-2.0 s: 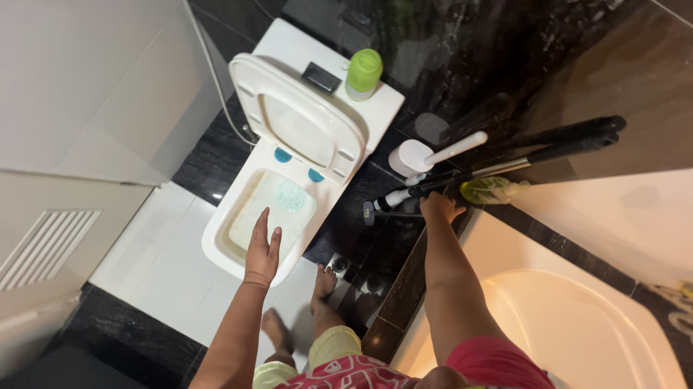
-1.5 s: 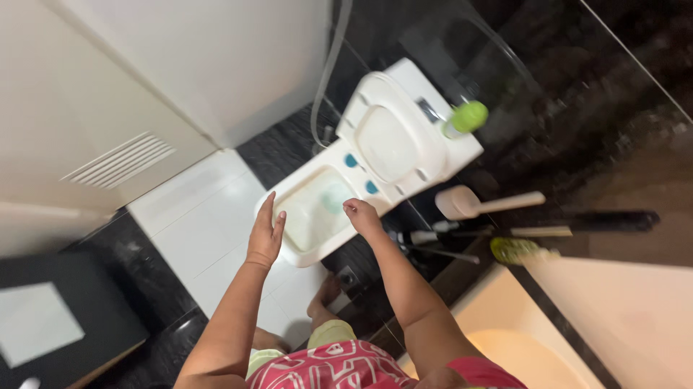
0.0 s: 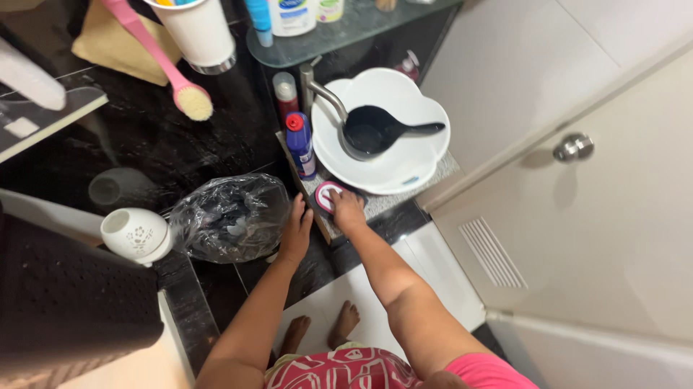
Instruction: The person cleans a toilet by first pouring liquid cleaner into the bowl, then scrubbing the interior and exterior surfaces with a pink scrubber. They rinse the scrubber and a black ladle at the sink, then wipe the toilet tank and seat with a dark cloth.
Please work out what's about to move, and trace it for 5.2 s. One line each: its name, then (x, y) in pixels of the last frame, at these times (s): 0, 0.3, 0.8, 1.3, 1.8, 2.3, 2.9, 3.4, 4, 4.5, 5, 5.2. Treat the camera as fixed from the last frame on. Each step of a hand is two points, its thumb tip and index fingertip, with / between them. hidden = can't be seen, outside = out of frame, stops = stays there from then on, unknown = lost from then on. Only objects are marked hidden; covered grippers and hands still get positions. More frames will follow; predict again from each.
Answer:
pink scrubber with white handle: (328, 197) (342, 204) (409, 184) (420, 173) (416, 179) (426, 181) (435, 180) (431, 190) (440, 208) (534, 315) outside outside
blue cleaner bottle with red cap: (301, 146) (315, 146) (284, 161) (373, 248) (405, 251) (402, 261) (320, 199) (296, 179) (327, 134) stops
left hand: (310, 211)/(299, 194) (323, 160)/(291, 141) (290, 162)/(269, 151) (385, 210)/(392, 220) (405, 203)/(421, 225) (409, 215)/(423, 237) (333, 198)/(307, 186) (312, 186)/(282, 180) (327, 206)/(303, 193) (429, 240)/(430, 226) outside/(544, 378) outside/(548, 386)
right hand: (335, 207)/(330, 189) (346, 219)/(348, 194) (432, 180)/(418, 173) (426, 167)/(411, 162) (417, 173)/(411, 166) (427, 173)/(418, 168) (435, 177)/(427, 174) (431, 187)/(425, 186) (444, 202)/(436, 201) (542, 315)/(535, 304) outside outside

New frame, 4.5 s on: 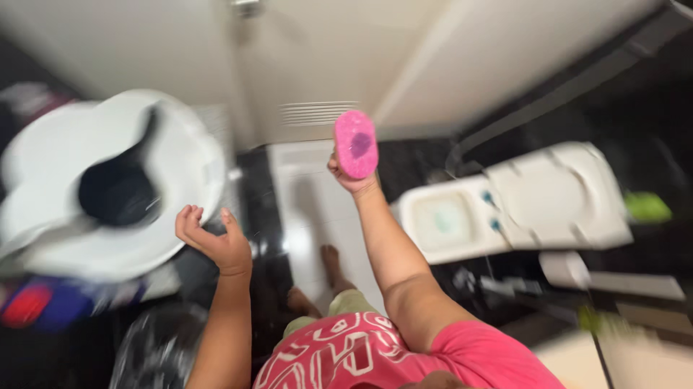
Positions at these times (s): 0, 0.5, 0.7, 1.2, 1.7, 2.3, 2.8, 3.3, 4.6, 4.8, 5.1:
pink scrubber with white handle: (355, 145) (497, 217) (507, 212) (540, 179) (504, 166) (503, 178) (494, 175) (494, 178) (487, 179) (484, 177) (483, 195)
black plastic ladle: (121, 189) (121, 189) (121, 189) (121, 189) (121, 189) (103, 143) (94, 150) (90, 152) (86, 114) (117, 91) (227, 71)
left hand: (223, 212)/(199, 208) (400, 191)/(392, 176) (420, 186)/(409, 170) (192, 149)/(177, 151) (137, 128)/(150, 132) (137, 114)/(148, 109) (148, 149)/(155, 147) (156, 155)/(155, 157) (180, 143)/(175, 143) (204, 140)/(198, 139) (264, 143)/(260, 140)
right hand: (359, 138)/(346, 138) (509, 211)/(497, 204) (515, 212)/(511, 205) (542, 173)/(531, 161) (507, 159)/(498, 153) (507, 173)/(495, 165) (496, 171)/(488, 160) (498, 173)/(488, 165) (492, 172)/(483, 162) (488, 170)/(480, 160) (489, 187)/(481, 182)

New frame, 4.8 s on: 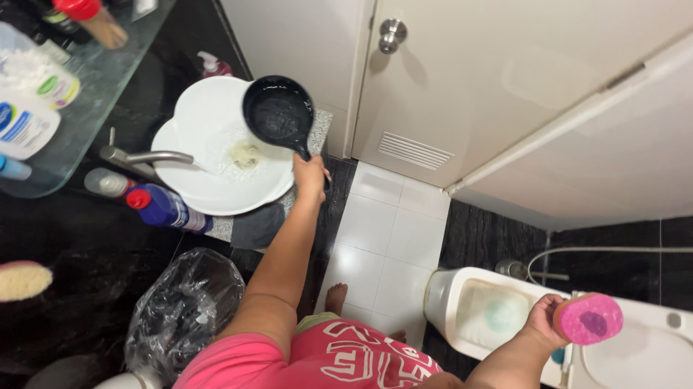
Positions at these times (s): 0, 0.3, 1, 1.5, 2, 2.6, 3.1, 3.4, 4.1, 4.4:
pink scrubber with white handle: (589, 319) (575, 333) (552, 302) (496, 270) (580, 333) (508, 313) (489, 302) (470, 299) (515, 292) (520, 290)
black plastic ladle: (279, 113) (362, 127) (507, 255) (500, 271) (507, 260) (494, 241) (469, 243) (475, 243) (468, 238) (463, 233)
left hand: (319, 156)/(314, 153) (371, 182)/(368, 177) (467, 283)/(471, 278) (460, 291)/(464, 287) (469, 284)/(470, 279) (470, 268)/(468, 264) (453, 262)/(453, 259) (458, 262)/(458, 259) (455, 259)/(454, 257) (451, 256)/(451, 253)
right hand: (597, 314)/(592, 298) (588, 329)/(580, 318) (541, 299)/(541, 289) (514, 257)/(513, 262) (585, 331)/(586, 317) (522, 312)/(514, 314) (484, 303)/(498, 303) (466, 298)/(480, 296) (504, 291)/(522, 293) (511, 287)/(530, 297)

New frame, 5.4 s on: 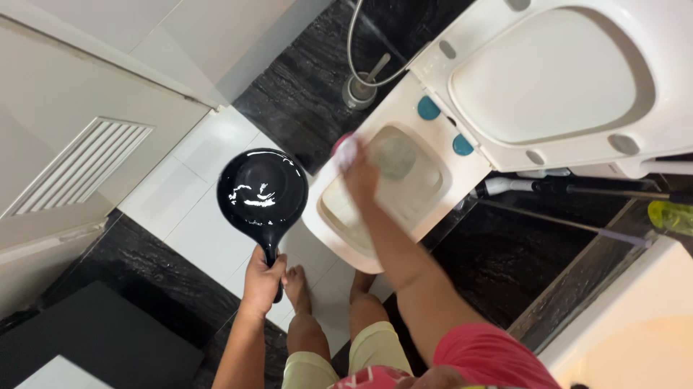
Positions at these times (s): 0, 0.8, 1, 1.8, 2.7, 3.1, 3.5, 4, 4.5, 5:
pink scrubber with white handle: (346, 151) (373, 228) (333, 204) (431, 216) (484, 192) (592, 141) (584, 139) (416, 275) (339, 285) (350, 289)
black plastic ladle: (262, 194) (260, 195) (260, 196) (279, 202) (274, 214) (267, 219) (247, 213) (226, 213) (235, 203) (249, 199)
white toilet seat: (552, 76) (552, 76) (552, 76) (552, 76) (552, 76) (547, 86) (551, 91) (436, 217) (397, 203) (388, 201)
left hand: (285, 254)/(280, 255) (278, 261)/(273, 261) (278, 263)/(272, 264) (282, 274)/(281, 269) (283, 310)/(280, 303) (273, 329)/(276, 306) (264, 322)/(255, 321) (246, 322)/(238, 324) (246, 299)/(237, 301) (256, 286)/(250, 284)
right hand: (339, 165)/(354, 144) (363, 235)/(380, 216) (325, 221)/(337, 205) (418, 221)/(432, 204) (491, 173)/(496, 156) (624, 107)/outside (608, 114)/outside (416, 251)/(450, 216) (343, 277)/(357, 246) (346, 276)/(345, 249)

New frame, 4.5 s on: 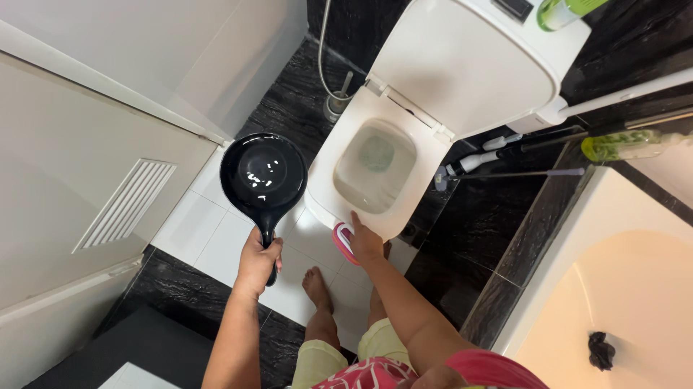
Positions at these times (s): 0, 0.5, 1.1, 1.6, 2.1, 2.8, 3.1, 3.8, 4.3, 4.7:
pink scrubber with white handle: (348, 242) (358, 248) (422, 167) (398, 130) (385, 134) (343, 98) (324, 190) (432, 147) (401, 144) (386, 162)
black plastic ladle: (263, 177) (270, 177) (288, 171) (290, 178) (273, 185) (259, 192) (260, 187) (299, 181) (328, 183) (342, 173)
white toilet seat: (375, 168) (370, 170) (349, 164) stops
left hand: (282, 239)/(276, 240) (286, 234)/(282, 234) (296, 233)/(297, 223) (301, 232)/(300, 221) (294, 237)/(291, 228) (283, 243)/(281, 239) (284, 238)/(280, 239) (302, 236)/(301, 225) (325, 232)/(324, 219) (336, 220)/(330, 214)
right hand: (349, 235)/(355, 211) (352, 238)/(348, 218) (412, 169)/(426, 148) (400, 146)/(394, 122) (385, 142)/(379, 119) (338, 111)/(340, 93) (327, 206)/(318, 188) (422, 154)/(428, 138) (396, 155)/(399, 132) (386, 174)/(387, 150)

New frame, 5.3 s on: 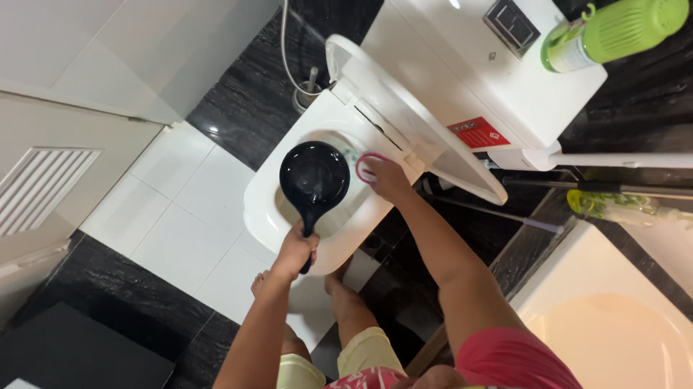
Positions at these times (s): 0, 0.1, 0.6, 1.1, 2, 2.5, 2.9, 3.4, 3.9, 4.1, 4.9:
pink scrubber with white handle: (371, 169) (374, 164) (328, 188) (356, 114) (364, 200) (490, 165) (565, 87) (459, 45) (405, 40) (376, 103) (458, 131)
black plastic ladle: (314, 179) (314, 183) (316, 191) (309, 196) (299, 193) (297, 213) (299, 219) (287, 212) (285, 191) (289, 189) (331, 187)
white toilet lid: (414, 121) (414, 121) (414, 121) (414, 121) (414, 121) (515, 126) (541, 100) (506, 92) stops
left hand: (318, 236)/(318, 229) (314, 240)/(313, 235) (310, 246)/(311, 237) (304, 254)/(305, 246) (297, 256)/(292, 255) (286, 292)/(288, 276) (289, 305)/(291, 288) (283, 298)/(284, 269) (284, 275)/(286, 252) (284, 270)/(287, 248) (312, 269)/(318, 248)
right hand: (372, 172)/(367, 149) (369, 178)/(368, 152) (335, 202)/(321, 181) (353, 133)/(355, 107) (361, 209)/(365, 184) (497, 160)/(544, 109) (515, 108)/(543, 66) (436, 61)/(427, 42) (380, 54)/(376, 38) (353, 114)/(348, 99) (437, 156)/(446, 121)

